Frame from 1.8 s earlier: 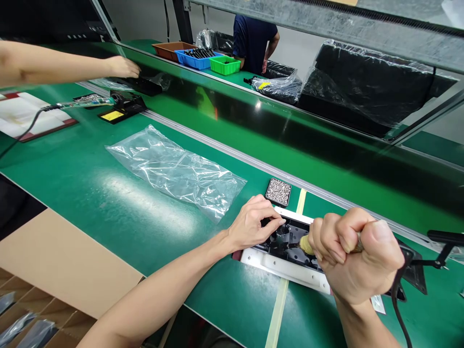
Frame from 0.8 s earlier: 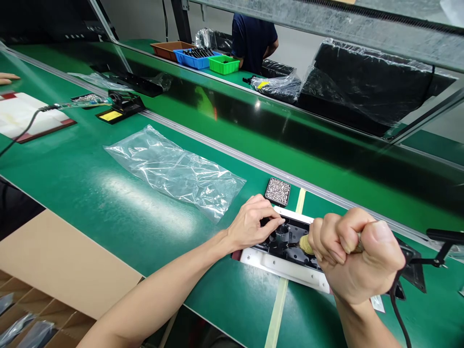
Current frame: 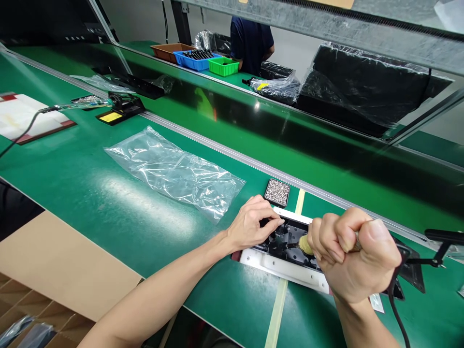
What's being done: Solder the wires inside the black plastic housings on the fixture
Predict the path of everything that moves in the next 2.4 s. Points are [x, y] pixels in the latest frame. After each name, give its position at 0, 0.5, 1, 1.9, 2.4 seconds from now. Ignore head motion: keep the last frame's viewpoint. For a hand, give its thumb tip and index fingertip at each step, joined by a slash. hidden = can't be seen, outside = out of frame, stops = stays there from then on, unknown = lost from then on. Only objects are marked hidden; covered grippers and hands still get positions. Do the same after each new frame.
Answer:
yellow-handled soldering iron: [306, 245] [306, 243] [307, 241] [317, 224] [310, 222]
right hand: [366, 212]/[347, 250] [361, 213]/[346, 249] [351, 210]/[348, 245] [386, 183]/[367, 222] [366, 182]/[347, 216]

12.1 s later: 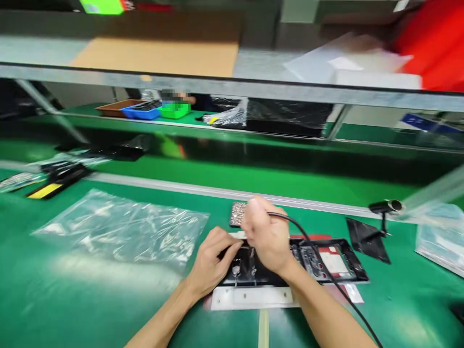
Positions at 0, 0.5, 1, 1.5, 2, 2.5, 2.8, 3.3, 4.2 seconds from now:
left hand: [238, 245]/[241, 248] [249, 244]/[251, 246] [249, 242]/[249, 246] [250, 241]/[250, 246] [250, 240]/[250, 246] [250, 241]/[250, 246] [250, 240]/[250, 246] [250, 241]/[250, 247] [249, 242]/[247, 249]
right hand: [250, 205]/[250, 229] [267, 194]/[269, 223] [269, 192]/[272, 223] [271, 191]/[275, 221] [275, 190]/[278, 221] stops

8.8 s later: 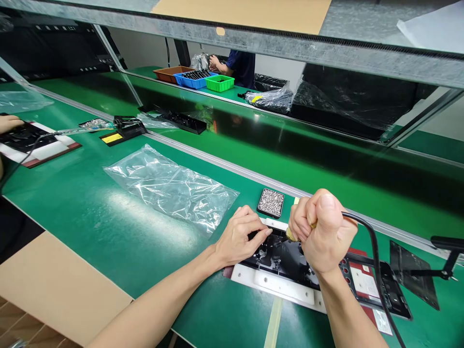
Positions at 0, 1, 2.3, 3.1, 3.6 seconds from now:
right hand: [323, 190]/[317, 225] [327, 190]/[320, 224] [333, 192]/[327, 225] stops

